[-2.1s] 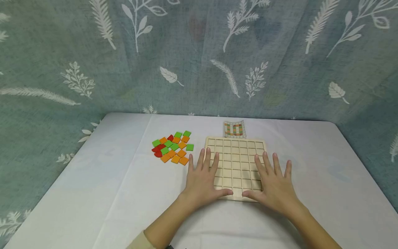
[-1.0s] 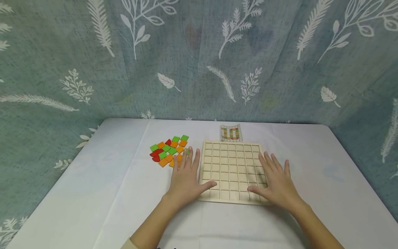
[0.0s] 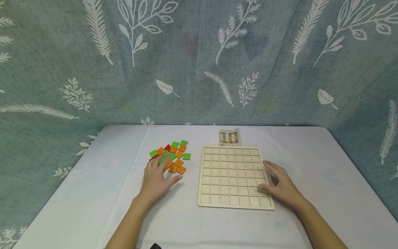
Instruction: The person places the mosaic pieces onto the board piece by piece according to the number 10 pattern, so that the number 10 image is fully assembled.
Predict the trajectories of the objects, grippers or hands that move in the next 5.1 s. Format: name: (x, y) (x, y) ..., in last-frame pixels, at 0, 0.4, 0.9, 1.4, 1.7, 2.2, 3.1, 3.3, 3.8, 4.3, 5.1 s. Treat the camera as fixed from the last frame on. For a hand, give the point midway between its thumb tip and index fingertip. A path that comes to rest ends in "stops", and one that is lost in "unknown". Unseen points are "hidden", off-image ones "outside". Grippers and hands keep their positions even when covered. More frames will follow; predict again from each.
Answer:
orange square tile: (173, 169) (173, 169) (174, 168) (173, 169) (178, 165) (193, 158) (208, 155) stops
left hand: (169, 165) (166, 167) (168, 169) (166, 169) (171, 165) (186, 159) (201, 154) (202, 154) (194, 157) (183, 164) (176, 171)

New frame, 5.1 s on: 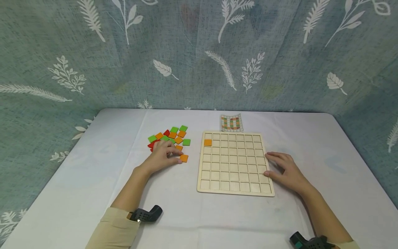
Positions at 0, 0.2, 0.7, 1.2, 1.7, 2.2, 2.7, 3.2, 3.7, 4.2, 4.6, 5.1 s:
orange square tile: (184, 158) (185, 158) (193, 153) (207, 150) (214, 149) stops
left hand: (175, 158) (175, 158) (184, 155) (198, 152) (205, 149) (207, 149) (204, 149) (193, 151) (173, 152) (163, 150) (166, 152) (174, 155)

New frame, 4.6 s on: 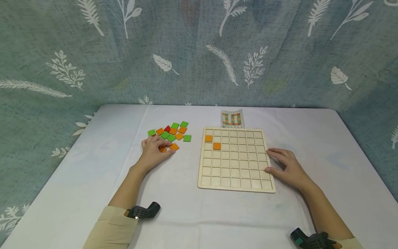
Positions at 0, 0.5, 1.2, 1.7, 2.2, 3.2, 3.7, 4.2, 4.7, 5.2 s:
orange square tile: (174, 147) (183, 151) (202, 154) (213, 162) stops
orange square tile: (163, 150) (163, 150) (163, 150) (163, 150) (163, 150) (163, 150) (163, 150) (161, 151) (166, 154) (172, 157)
left hand: (166, 148) (175, 151) (193, 155) (205, 162) (208, 162) (182, 154) (165, 150) (155, 150) (158, 154) (164, 158)

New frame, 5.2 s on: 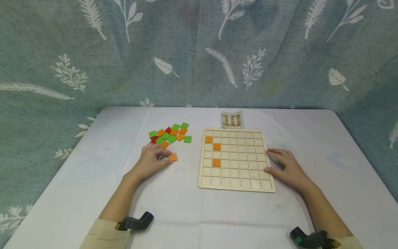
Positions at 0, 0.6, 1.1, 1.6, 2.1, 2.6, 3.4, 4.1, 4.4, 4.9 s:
orange square tile: (173, 158) (187, 160) (201, 162) (219, 165) (225, 171) stops
left hand: (164, 158) (178, 160) (193, 162) (210, 166) (216, 172) (217, 172) (193, 164) (159, 146) stops

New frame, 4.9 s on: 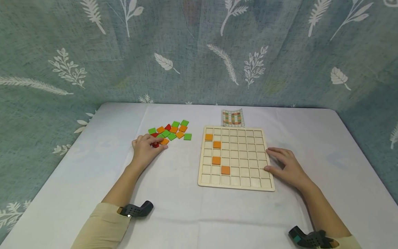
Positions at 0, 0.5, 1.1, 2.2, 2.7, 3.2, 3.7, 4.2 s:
orange square tile: (164, 142) (166, 143) (174, 151) (194, 160) (204, 167) stops
left hand: (158, 142) (158, 143) (166, 152) (187, 161) (196, 168) (198, 169) (198, 169) (191, 160)

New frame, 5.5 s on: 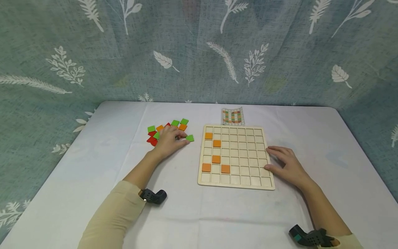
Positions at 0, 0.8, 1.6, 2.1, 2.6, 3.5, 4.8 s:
green square tile: (190, 138) (205, 137) (216, 136) stops
left hand: (180, 140) (195, 138) (207, 135) (208, 136) (203, 135) (173, 136) (166, 141)

